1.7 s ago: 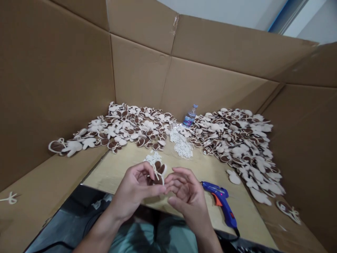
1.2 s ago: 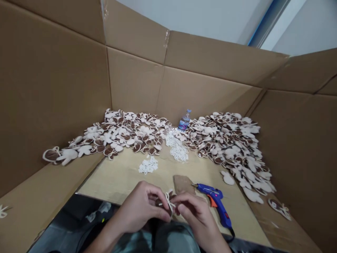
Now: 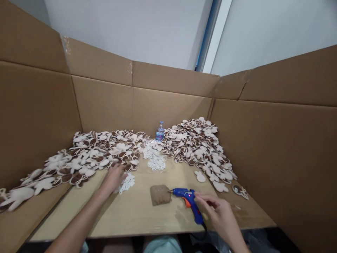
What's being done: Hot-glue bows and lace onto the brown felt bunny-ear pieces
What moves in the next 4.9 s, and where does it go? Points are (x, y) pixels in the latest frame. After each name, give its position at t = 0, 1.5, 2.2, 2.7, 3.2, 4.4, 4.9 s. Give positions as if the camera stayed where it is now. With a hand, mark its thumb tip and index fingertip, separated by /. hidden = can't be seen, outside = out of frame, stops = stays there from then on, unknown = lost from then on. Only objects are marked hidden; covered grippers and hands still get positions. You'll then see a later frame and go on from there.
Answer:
blue hot glue gun: (190, 199) (189, 192) (184, 199) (185, 199) (185, 199) (188, 198) (189, 197)
brown felt bunny piece with bow: hidden (144, 188) (154, 195) (153, 196) (153, 196) (152, 198) (140, 188)
left hand: (126, 173)/(126, 170) (149, 193)/(145, 192) (154, 202)/(153, 200) (153, 204)/(152, 200) (152, 205)/(151, 201) (151, 206)/(150, 201) (140, 192)/(138, 189)
right hand: (197, 198)/(199, 209) (186, 203)/(190, 196) (181, 213)/(186, 217) (184, 213)/(185, 212) (185, 213)/(185, 212) (187, 210)/(191, 212) (190, 206)/(193, 205)

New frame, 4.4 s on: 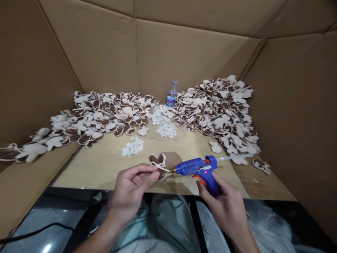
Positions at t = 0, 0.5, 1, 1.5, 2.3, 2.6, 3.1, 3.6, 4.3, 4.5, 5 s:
blue hot glue gun: (202, 170) (199, 166) (196, 167) hidden hidden hidden (195, 169) stops
brown felt bunny piece with bow: (158, 167) (144, 155) (110, 145) (87, 144) (93, 144) (94, 143) (110, 145) (114, 146) (119, 150) (119, 151) (119, 154)
small white label: hidden hidden hidden hidden hidden (126, 138) (129, 151) (126, 163) (123, 162) stops
left hand: (157, 174)/(155, 170) (143, 160)/(141, 156) (108, 148)/(107, 143) (84, 147)/(85, 142) (90, 146)/(92, 142) (92, 145)/(94, 142) (110, 152)/(110, 147) (117, 162)/(114, 152) (119, 162)/(118, 157) (119, 162)/(117, 158) (120, 165)/(115, 161)
right hand: (199, 181)/(201, 181) (199, 172)/(201, 171) (195, 168)/(201, 174) (140, 147)/(138, 146) (127, 141)/(127, 142) (126, 139)/(124, 138) (131, 154)/(131, 151) (132, 165)/(129, 165) (131, 165)/(121, 166) (131, 165)/(122, 165) (127, 164)/(133, 163)

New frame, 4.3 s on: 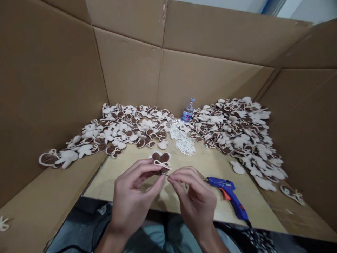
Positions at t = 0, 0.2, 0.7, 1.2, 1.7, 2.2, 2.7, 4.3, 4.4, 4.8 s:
blue hot glue gun: (226, 190) (226, 190) (226, 190) (226, 190) (226, 190) (226, 190) (226, 190) (227, 184) (229, 181) (233, 179)
brown felt bunny piece with bow: (162, 164) (162, 164) (163, 167) (164, 167) (170, 183) (176, 187) (182, 208) hidden hidden hidden
brown felt bunny piece with bow: hidden hidden hidden hidden hidden hidden hidden (140, 141) (142, 142) (150, 145)
small white label: (167, 176) (167, 175) (168, 178) (168, 178) (172, 191) (177, 205) (182, 218) hidden hidden hidden
left hand: (162, 175)/(162, 170) (163, 176)/(162, 171) (165, 179)/(162, 175) (165, 176)/(163, 170) (176, 197)/(168, 188) (179, 198)/(176, 191) (176, 185)/(171, 182) (143, 140)/(140, 138) unknown
right hand: (173, 180)/(169, 180) (173, 180)/(169, 180) (171, 179)/(176, 178) (181, 172)/(178, 165) (180, 188)/(170, 185) (187, 183)/(176, 189) (189, 187)/(182, 200) (233, 193)/(228, 193) (234, 191)/(228, 190) (237, 191)/(232, 184)

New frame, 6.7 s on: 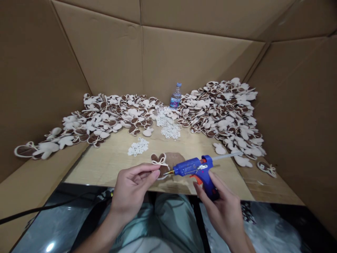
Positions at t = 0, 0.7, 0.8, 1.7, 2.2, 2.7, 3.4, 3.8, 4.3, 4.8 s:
brown felt bunny piece with bow: (160, 166) (159, 166) (158, 166) (128, 146) (117, 144) (122, 145) (130, 145) stops
left hand: (160, 172)/(161, 168) (158, 172)/(160, 167) (158, 171)/(159, 166) (127, 149)/(128, 144) (116, 146)/(120, 143) (122, 145)/(125, 144) (129, 148)/(130, 146) stops
right hand: (197, 185)/(199, 170) (200, 182)/(202, 169) (200, 179)/(203, 167) (200, 173)/(209, 171) (149, 155)/(145, 153) (148, 148)/(145, 151) (143, 144)/(147, 143) (141, 149)/(144, 144) (142, 148)/(140, 146) (145, 144)/(142, 143)

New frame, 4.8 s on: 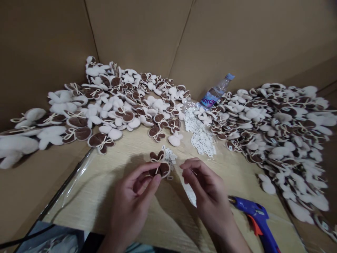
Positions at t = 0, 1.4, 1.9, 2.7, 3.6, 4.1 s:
brown felt bunny piece with bow: (160, 166) (160, 168) (160, 169) (158, 175) (168, 179) (167, 178)
small white label: (181, 167) (168, 179) (168, 178) hidden (173, 191) hidden
left hand: (160, 174)/(160, 165) (164, 179)/(161, 174) (165, 179)/(161, 177) (165, 184)/(153, 176) (172, 190)/(168, 180) (158, 174)/(164, 174)
right hand: (186, 171)/(181, 170) (170, 183)/(170, 183) (170, 182)/(172, 182) (172, 198)/(178, 173) (174, 186)/(168, 168) (168, 192)/(170, 166)

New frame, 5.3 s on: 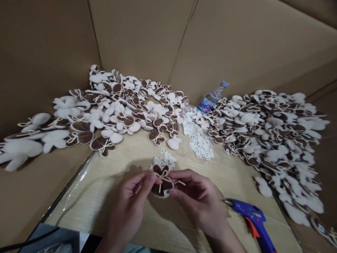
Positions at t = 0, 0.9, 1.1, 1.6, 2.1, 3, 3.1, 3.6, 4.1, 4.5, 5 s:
blue hot glue gun: (252, 216) (252, 216) (252, 216) (252, 216) (253, 216) (251, 201) (251, 199) (253, 199) (254, 192) (270, 203) (286, 215)
brown felt bunny piece with bow: (162, 181) (173, 197) (179, 193) (232, 208) hidden hidden hidden hidden hidden hidden hidden
brown felt bunny piece with bow: (156, 137) (156, 137) (156, 137) (156, 137) (156, 137) (156, 137) (156, 137) (158, 135) (216, 183) (284, 246) outside
small white label: (166, 193) (172, 211) (175, 204) hidden hidden hidden hidden hidden hidden hidden hidden
left hand: (154, 175)/(159, 182) (170, 187)/(171, 199) (169, 185)/(170, 189) (159, 180)/(151, 172) (159, 177)/(151, 170) (165, 165)/(162, 164) (166, 159)/(162, 159) (164, 138)/(160, 137) (240, 205)/(220, 198) outside outside
right hand: (170, 194)/(170, 177) (178, 186)/(173, 194) (191, 186)/(183, 190) (259, 209)/(239, 205) (294, 238)/(281, 246) unknown

